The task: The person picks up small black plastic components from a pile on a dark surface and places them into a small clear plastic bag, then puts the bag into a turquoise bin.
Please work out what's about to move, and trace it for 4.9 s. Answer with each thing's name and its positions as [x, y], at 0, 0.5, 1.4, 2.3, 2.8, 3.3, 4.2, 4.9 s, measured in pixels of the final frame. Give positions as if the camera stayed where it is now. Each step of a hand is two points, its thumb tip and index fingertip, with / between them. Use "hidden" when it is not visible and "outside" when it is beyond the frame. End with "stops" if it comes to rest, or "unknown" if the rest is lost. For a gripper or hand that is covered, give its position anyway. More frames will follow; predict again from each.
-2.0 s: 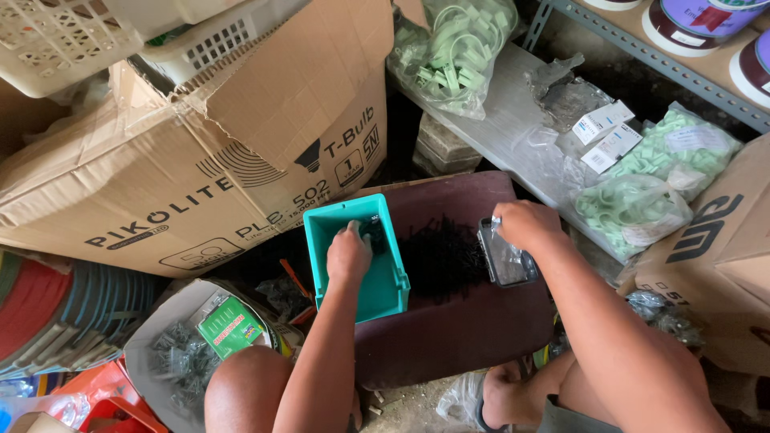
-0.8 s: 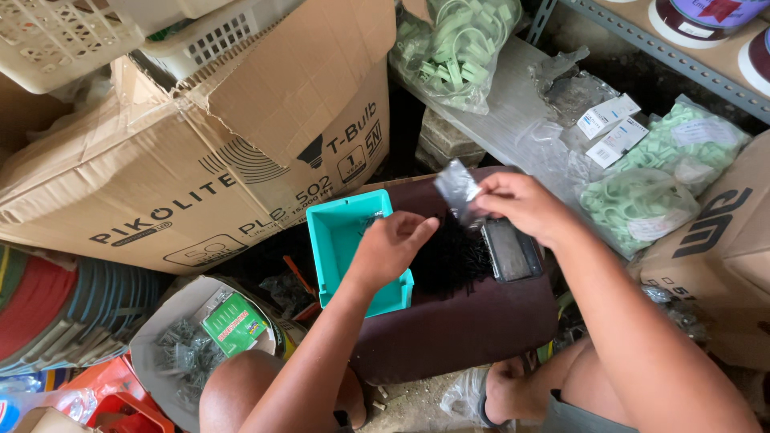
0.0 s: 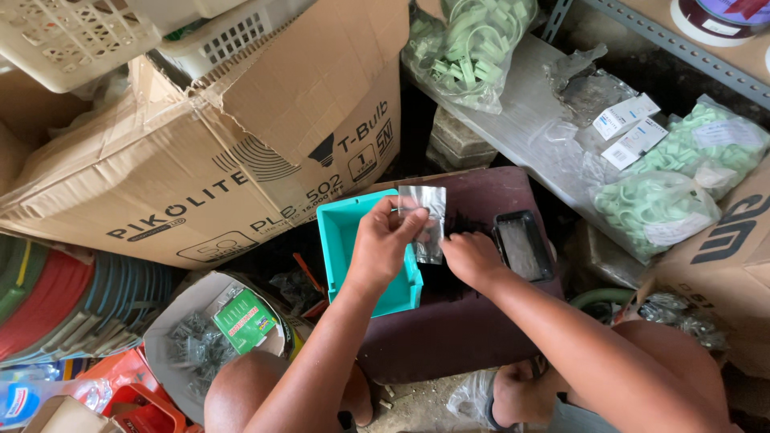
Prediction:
small clear plastic bag: [425, 221] [423, 223] [435, 230] [434, 229] [429, 224] [432, 211] [441, 213] [426, 195]
left hand: [426, 213]/[421, 205] [421, 211]/[428, 217] [437, 231]/[431, 223] [436, 225]/[436, 217] [437, 228]/[433, 214] [403, 199]/[408, 201] [409, 199]/[422, 189] [385, 191]/[395, 183]
right hand: [444, 246]/[450, 253] [457, 243]/[442, 245] [453, 199]/[453, 186] [451, 205]/[452, 198] [451, 225]/[455, 218] [459, 206]/[458, 205] [441, 241]/[439, 220] [456, 234]/[458, 233]

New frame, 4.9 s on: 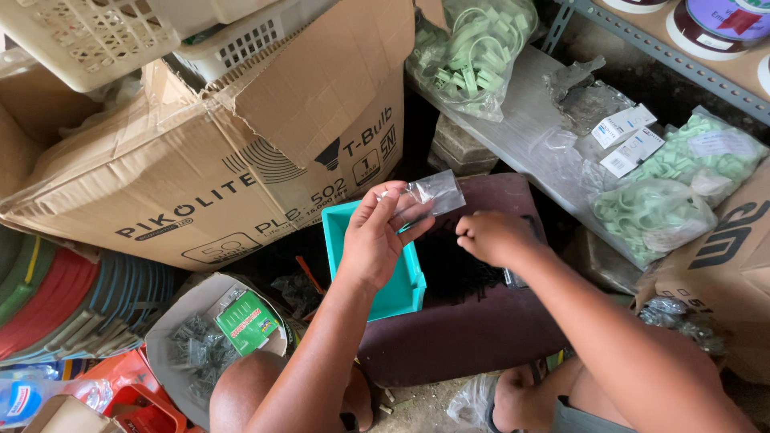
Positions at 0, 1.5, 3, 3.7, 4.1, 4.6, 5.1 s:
left hand: [392, 193]/[402, 186] [389, 194]/[399, 187] [406, 195]/[418, 191] [387, 189]/[398, 186] stops
right hand: [459, 237]/[461, 236] [467, 207]/[461, 171] [461, 215]/[460, 206] [470, 197]/[466, 191] [460, 241]/[458, 230] [466, 244]/[461, 238] [459, 251]/[470, 250]

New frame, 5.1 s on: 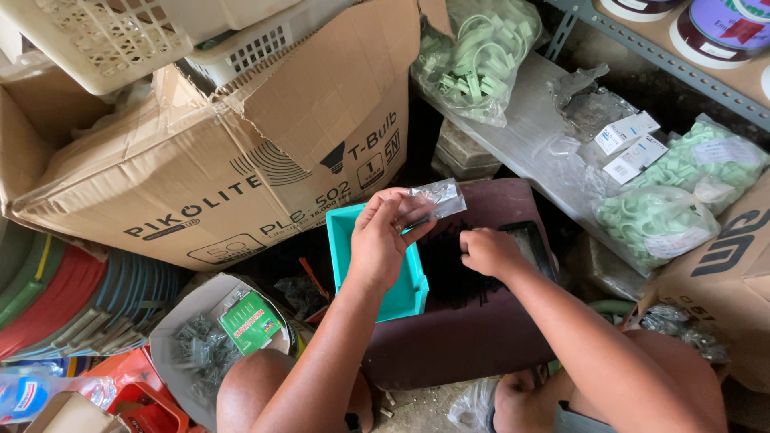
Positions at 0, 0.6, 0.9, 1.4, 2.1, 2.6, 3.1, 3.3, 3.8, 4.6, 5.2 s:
small thin black component: hidden [471, 207] [468, 183] [470, 198] hidden hidden hidden hidden hidden hidden hidden
left hand: [395, 195]/[406, 193] [392, 195]/[402, 191] [395, 195]/[404, 192] [407, 201]/[416, 197] [412, 204]/[422, 200] [410, 204]/[420, 200] [399, 198]/[408, 195] [399, 198]/[408, 196] [398, 198]/[407, 194] [401, 198]/[409, 194] [409, 201]/[417, 198]
right hand: [462, 254]/[473, 254] [455, 207]/[452, 204] [480, 187]/[478, 178] [476, 199]/[471, 188] [460, 227]/[457, 213] [460, 223]/[460, 218] [462, 248]/[462, 247] [456, 254]/[460, 261] [454, 263]/[452, 264] [476, 212]/[476, 201] [473, 205]/[468, 195]

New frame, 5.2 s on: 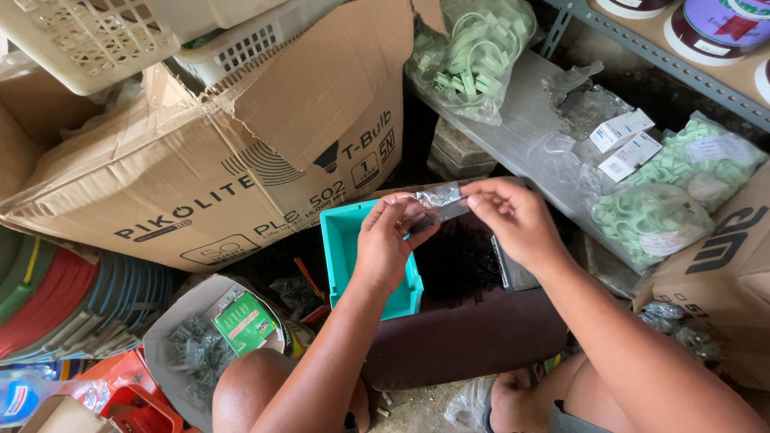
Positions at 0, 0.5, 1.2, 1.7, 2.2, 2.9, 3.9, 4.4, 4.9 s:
small thin black component: hidden hidden hidden hidden hidden hidden hidden [487, 182] [466, 187]
left hand: [403, 200]/[411, 197] [409, 207]/[417, 202] [408, 205]/[418, 199] [392, 198]/[402, 195] [393, 197]/[402, 193] [389, 197]/[399, 192] [388, 197]/[397, 191] [393, 198]/[402, 194] [398, 199]/[405, 194]
right hand: [467, 204]/[462, 194] [440, 235]/[431, 219] [448, 234]/[443, 220] [467, 201]/[466, 199] [445, 257]/[444, 250] [458, 253]/[461, 256] [450, 226]/[452, 200] [484, 190]/[485, 178] [467, 199]/[472, 180]

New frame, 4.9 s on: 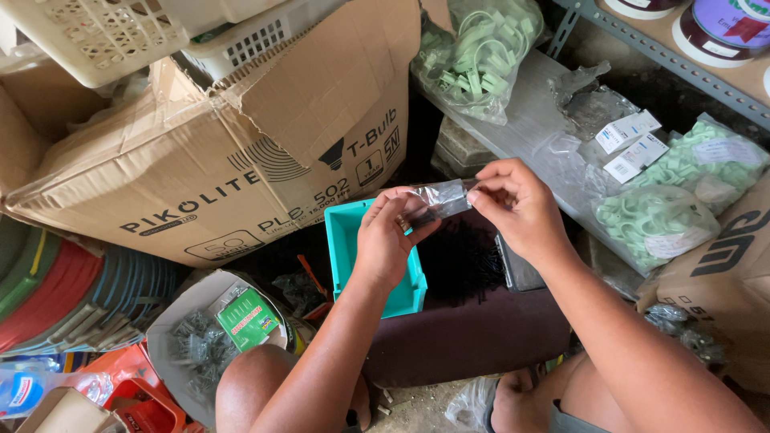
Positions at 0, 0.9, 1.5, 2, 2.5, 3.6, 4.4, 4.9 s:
right hand: [473, 198]/[479, 178] [438, 230]/[424, 210] [448, 228]/[447, 214] [471, 200]/[464, 189] [449, 241]/[453, 246] [463, 195]/[462, 187] [440, 220]/[434, 201] [461, 220]/[460, 204]

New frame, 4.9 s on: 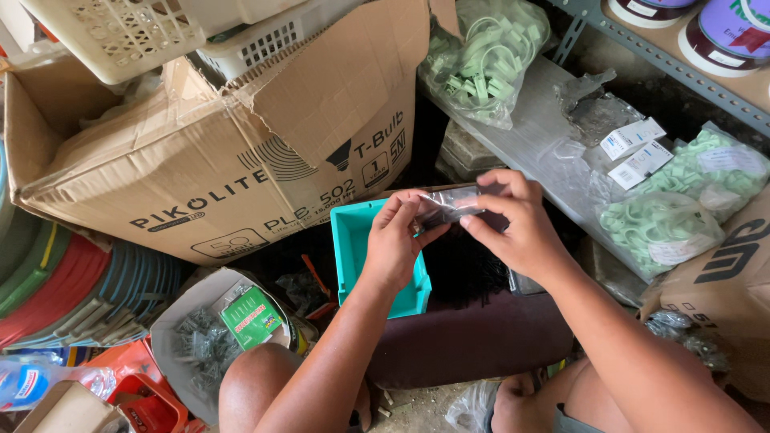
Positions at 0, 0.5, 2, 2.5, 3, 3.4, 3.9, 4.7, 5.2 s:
small clear plastic bag: [448, 206] [439, 202] [434, 200] [433, 199] [452, 215] [442, 204] stops
left hand: [414, 199]/[425, 196] [404, 198]/[413, 193] [397, 196]/[406, 191] [395, 195]/[405, 190] [417, 204]/[427, 201] [404, 199]/[413, 195] [405, 201]/[413, 196] [417, 204]/[426, 199] [412, 201]/[421, 195]
right hand: [467, 222]/[466, 206] [477, 203]/[476, 200] [451, 257]/[451, 257] [454, 224]/[456, 224] [467, 187]/[462, 185] [478, 188]/[471, 180] [494, 182]/[490, 177] [447, 224]/[438, 203] [464, 223]/[465, 208]

